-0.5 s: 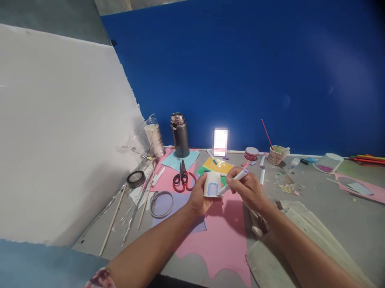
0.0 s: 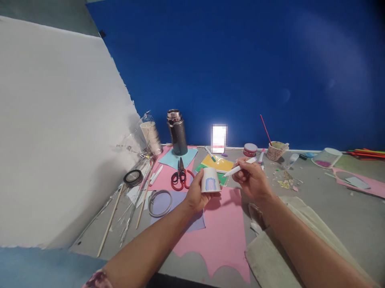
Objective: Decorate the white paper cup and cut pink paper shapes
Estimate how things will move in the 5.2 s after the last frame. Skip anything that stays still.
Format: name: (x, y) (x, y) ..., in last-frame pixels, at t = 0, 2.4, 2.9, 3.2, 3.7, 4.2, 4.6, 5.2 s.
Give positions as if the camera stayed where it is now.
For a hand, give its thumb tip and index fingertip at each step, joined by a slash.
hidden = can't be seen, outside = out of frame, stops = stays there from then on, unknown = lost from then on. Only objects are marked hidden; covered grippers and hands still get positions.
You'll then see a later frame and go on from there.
white paper cup with blue drawing: (211, 181) (215, 194) (217, 193) (217, 192) (222, 177) (219, 181) (220, 182) (215, 176)
white marker with purple end: (240, 166) (226, 185) (228, 185) (230, 185) (230, 169) (228, 173) (230, 175) (225, 171)
left hand: (202, 169)/(215, 174) (206, 178)/(226, 184) (214, 180)/(230, 185) (214, 179)/(227, 183) (218, 164)/(226, 163) (215, 168)/(226, 172) (216, 169)/(227, 172) (212, 165)/(219, 164)

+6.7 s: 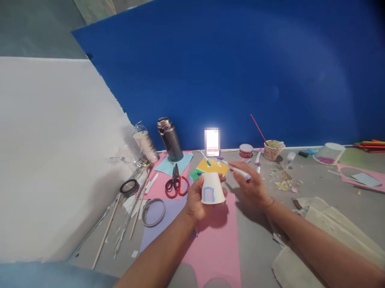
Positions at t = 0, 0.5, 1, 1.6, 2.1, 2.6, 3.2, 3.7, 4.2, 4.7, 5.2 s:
white marker with purple end: (236, 170) (242, 165) (240, 175) (236, 183) (235, 185) (238, 181) (239, 181) (240, 181) (240, 181) (239, 182) (237, 185)
left hand: (203, 174)/(220, 175) (203, 172)/(216, 175) (206, 173)/(218, 175) (207, 173)/(218, 176) (210, 175)/(218, 179) (210, 175)/(219, 179) (210, 177)/(222, 181) (211, 178)/(223, 181) (210, 177)/(223, 180) (209, 177)/(223, 179) (213, 177)/(220, 180)
right hand: (234, 169)/(228, 164) (242, 158)/(238, 165) (232, 174)/(233, 179) (229, 183)/(230, 190) (228, 185)/(229, 193) (229, 179)/(231, 188) (232, 179)/(232, 187) (232, 179)/(233, 187) (233, 179)/(234, 187) (232, 181)/(232, 190) (229, 184)/(228, 190)

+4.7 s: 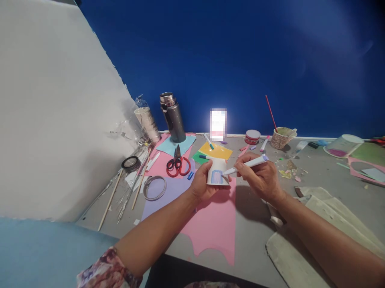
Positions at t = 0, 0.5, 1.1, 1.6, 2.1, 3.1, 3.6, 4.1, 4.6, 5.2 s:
white marker with purple end: (245, 165) (242, 168) (241, 170) (239, 170) (239, 170) (245, 166) (243, 167) (251, 159) (250, 160) (249, 162)
right hand: (237, 164)/(237, 172) (234, 167)/(233, 172) (231, 171)/(230, 178) (230, 172)/(230, 178) (229, 171)/(230, 178) (235, 165)/(236, 171) (236, 165)/(235, 171) (242, 156)/(243, 164) (243, 157)/(243, 167) (242, 159)/(242, 168)

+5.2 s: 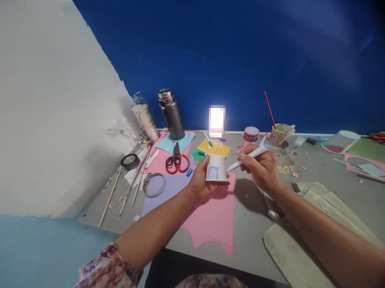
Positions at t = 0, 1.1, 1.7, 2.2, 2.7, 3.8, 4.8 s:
white paper cup with blue drawing: (217, 169) (213, 166) (209, 160) (214, 165) (214, 167) stops
white marker with purple end: (247, 158) (242, 152) (236, 157) (248, 151) (246, 158) (245, 158) (239, 152)
left hand: (208, 155)/(224, 159) (205, 151)/(219, 156) (200, 148)/(210, 149) (206, 151)/(219, 153) (208, 153)/(222, 158) (209, 154)/(222, 160) (212, 153)/(217, 155)
right hand: (240, 155)/(240, 164) (235, 153)/(231, 149) (230, 157)/(226, 156) (238, 149)/(238, 154) (236, 157)/(235, 160) (235, 157)/(234, 161) (233, 154)/(230, 149)

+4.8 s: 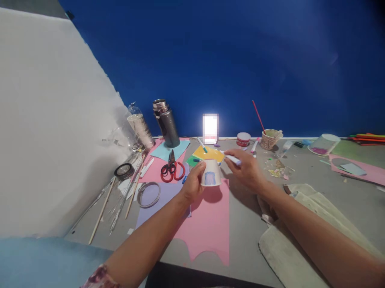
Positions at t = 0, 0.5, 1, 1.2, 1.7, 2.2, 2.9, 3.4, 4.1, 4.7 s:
white paper cup with blue drawing: (211, 174) (211, 173) (213, 176) (214, 177) (216, 181) (216, 181) (213, 191) (213, 191) (201, 165) (204, 175)
white marker with purple end: (231, 158) (221, 156) (225, 177) stops
white marker with pink end: hidden (253, 160) (253, 160) (253, 160) (253, 160) (251, 165) (211, 149) (251, 139) (244, 151) (230, 164)
right hand: (225, 160)/(223, 156) (225, 171)/(218, 163) (232, 172)/(226, 167) (241, 158)/(242, 153) (245, 150)/(249, 145) (252, 171)/(248, 170) (211, 142)/(213, 145) (258, 123)/(256, 137) (240, 145)/(238, 152) (223, 163)/(222, 167)

